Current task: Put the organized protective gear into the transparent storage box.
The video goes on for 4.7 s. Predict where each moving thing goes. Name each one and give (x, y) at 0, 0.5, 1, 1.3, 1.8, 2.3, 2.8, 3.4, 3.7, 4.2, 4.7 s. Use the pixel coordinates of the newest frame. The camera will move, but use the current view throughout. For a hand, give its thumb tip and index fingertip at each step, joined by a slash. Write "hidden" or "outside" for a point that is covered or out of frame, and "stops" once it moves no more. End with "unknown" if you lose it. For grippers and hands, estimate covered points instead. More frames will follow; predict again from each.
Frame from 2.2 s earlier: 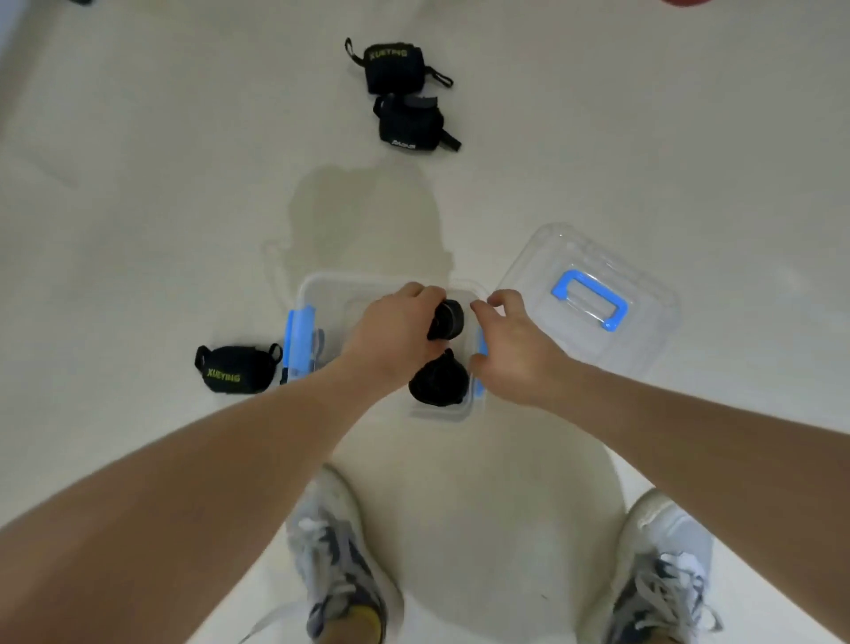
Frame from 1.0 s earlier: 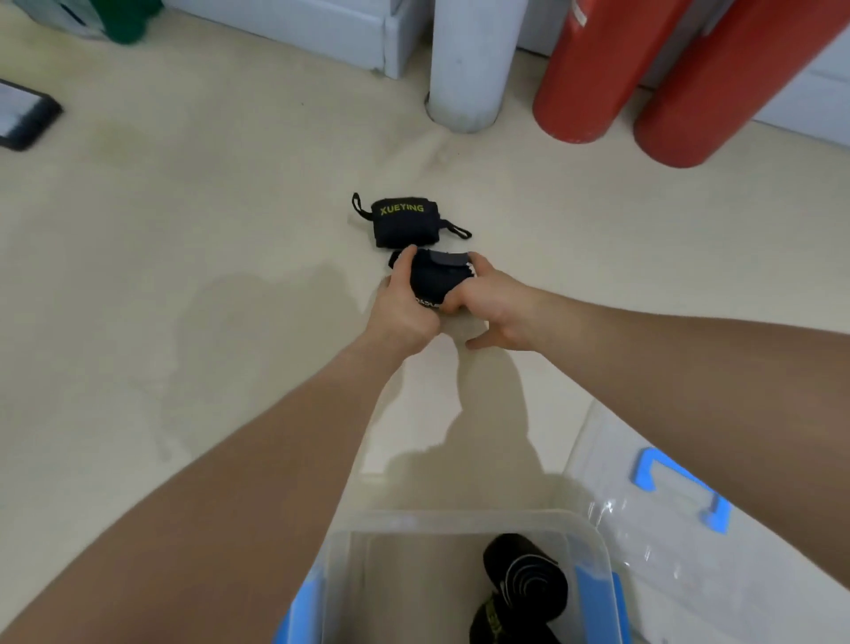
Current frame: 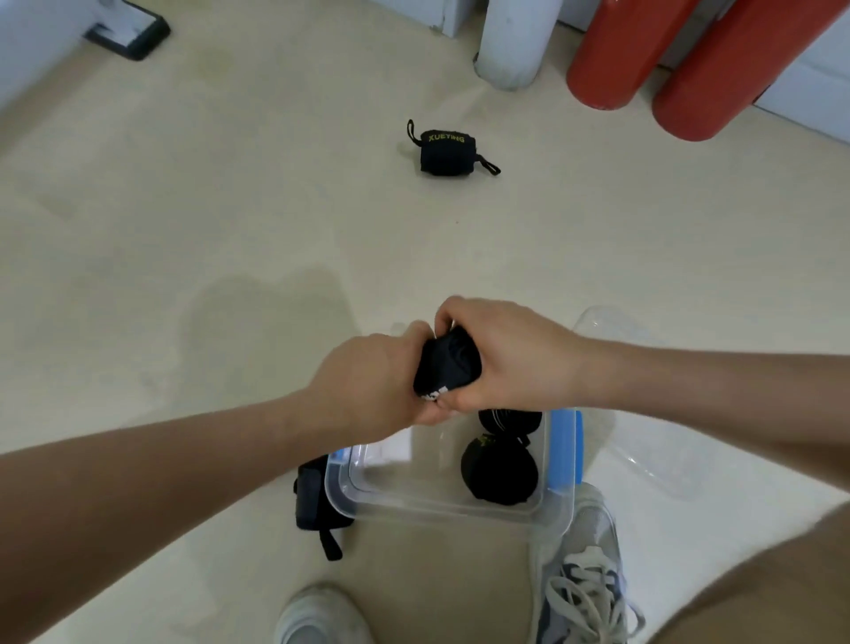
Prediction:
transparent storage box with blue latches: (452, 458) (452, 458) (482, 374) (489, 336) (478, 307) (483, 327) stops
black wrist wrap with white lettering: (446, 363) (450, 395) (476, 353) (474, 319) (441, 297) (441, 297) (469, 291) (484, 305) (487, 310) (502, 310) (501, 305)
black and gray wrist wrap: (320, 495) (320, 495) (320, 495) (320, 495) (373, 467) (378, 500) (548, 336) (452, 322) stops
left hand: (456, 407)/(426, 354) (436, 418)/(461, 390) (365, 332)/(404, 288) (396, 286)/(415, 251) (399, 490)/(357, 438) (370, 407)/(399, 444) (440, 315)/(464, 297) (450, 314)/(481, 303) (469, 312)/(490, 302) (500, 312)/(519, 304) (490, 301)/(500, 285)
right hand: (438, 407)/(441, 348) (484, 412)/(476, 398) (479, 353)/(474, 321) (466, 335)/(475, 293) (420, 371)/(407, 336) (369, 461)/(398, 445) (538, 339)/(566, 338) (423, 345)/(463, 321) (423, 345)/(468, 325) (413, 357)/(485, 334) (428, 331)/(495, 314)

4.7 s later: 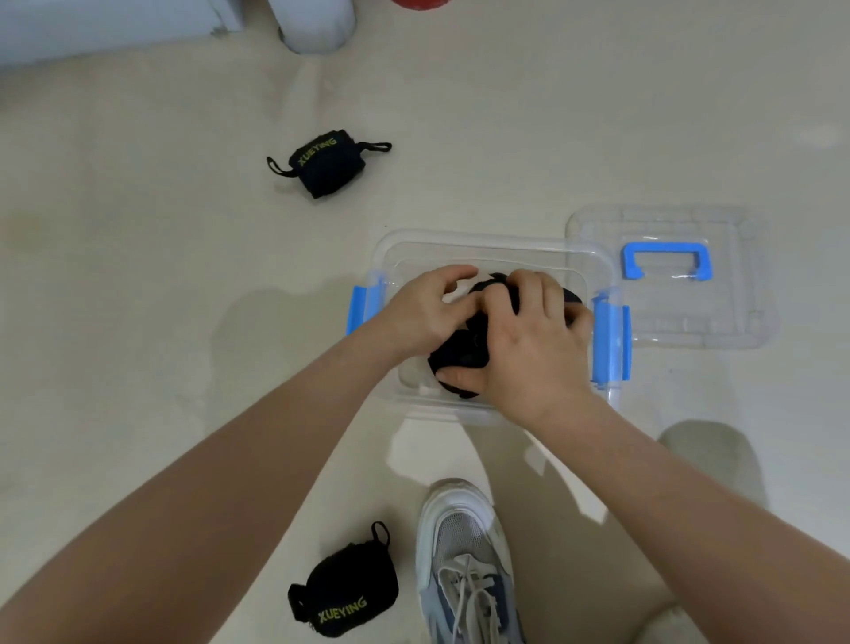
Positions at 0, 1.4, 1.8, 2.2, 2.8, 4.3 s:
black wrist wrap with yellow lettering: (349, 588) (375, 529) (433, 281) (445, 298) (456, 292) (446, 279)
black wrist wrap with yellow lettering: (327, 163) (327, 163) (327, 163) (327, 163) (327, 163) (427, 358)
left hand: (480, 297)/(474, 269) (405, 551)/(390, 468) (441, 315)/(435, 243) (412, 333)/(436, 284) (421, 302)/(445, 263) (406, 388)/(411, 341)
right hand: (442, 370)/(493, 307) (424, 372)/(425, 359) (441, 388)/(473, 328) (432, 360)/(468, 255) (431, 311)/(461, 273) (464, 388)/(468, 354)

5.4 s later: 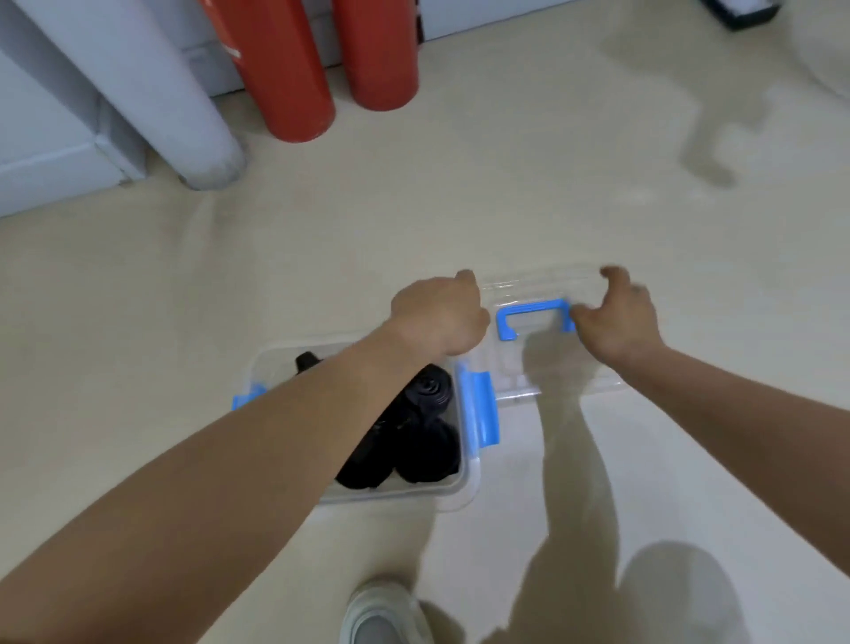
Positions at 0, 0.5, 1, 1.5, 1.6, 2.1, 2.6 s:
transparent storage box with blue latches: (365, 418) (365, 418) (365, 418) (365, 418) (365, 418) (365, 424) (372, 396)
transparent lid with blue handle: (542, 332) (579, 305) (377, 396) (369, 416) (371, 415) (366, 415) (372, 387)
left hand: (473, 309)/(463, 294) (523, 269)/(502, 238) (262, 356)/(250, 335) (255, 415)/(245, 400) (259, 415)/(237, 402) (253, 420)/(261, 436) (268, 423)/(263, 443)
right hand: (582, 309)/(602, 278) (655, 323)/(674, 314) (464, 383)/(501, 385) (446, 385)/(482, 381) (449, 386)/(493, 363) (462, 375)/(476, 402) (479, 361)/(486, 313)

